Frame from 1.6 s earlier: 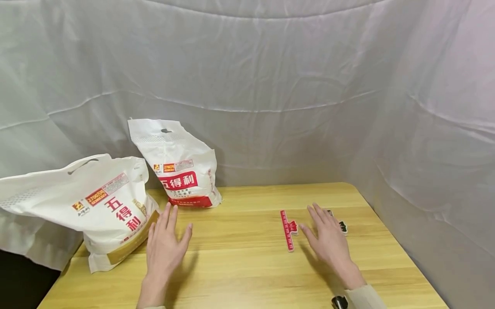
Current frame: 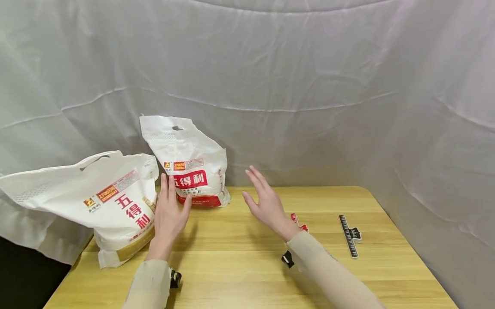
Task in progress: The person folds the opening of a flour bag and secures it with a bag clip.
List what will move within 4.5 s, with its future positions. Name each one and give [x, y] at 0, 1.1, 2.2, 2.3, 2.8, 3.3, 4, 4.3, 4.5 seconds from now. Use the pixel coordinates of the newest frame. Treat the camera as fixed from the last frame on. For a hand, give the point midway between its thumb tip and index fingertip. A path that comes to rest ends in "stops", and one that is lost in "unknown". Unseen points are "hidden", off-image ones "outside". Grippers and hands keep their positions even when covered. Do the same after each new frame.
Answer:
white flour bag with red label and red base: [192, 165] [192, 164] [198, 165] [201, 165] [219, 166] [241, 167] [271, 167] [278, 167] [282, 167]
left hand: [182, 185] [184, 177] [194, 180] [197, 181] [215, 183] [236, 184] [265, 185] [273, 186] [277, 186]
right hand: [246, 182] [213, 180] [221, 183] [223, 183] [240, 183] [261, 184] [290, 184] [298, 184] [302, 184]

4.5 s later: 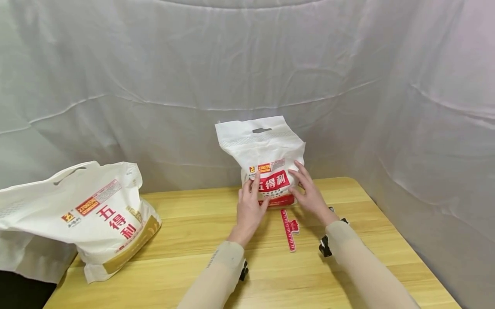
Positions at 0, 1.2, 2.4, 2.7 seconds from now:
left hand: [266, 183] [264, 185] [269, 142] [272, 130]
right hand: [291, 179] [301, 175] [315, 147] [315, 140]

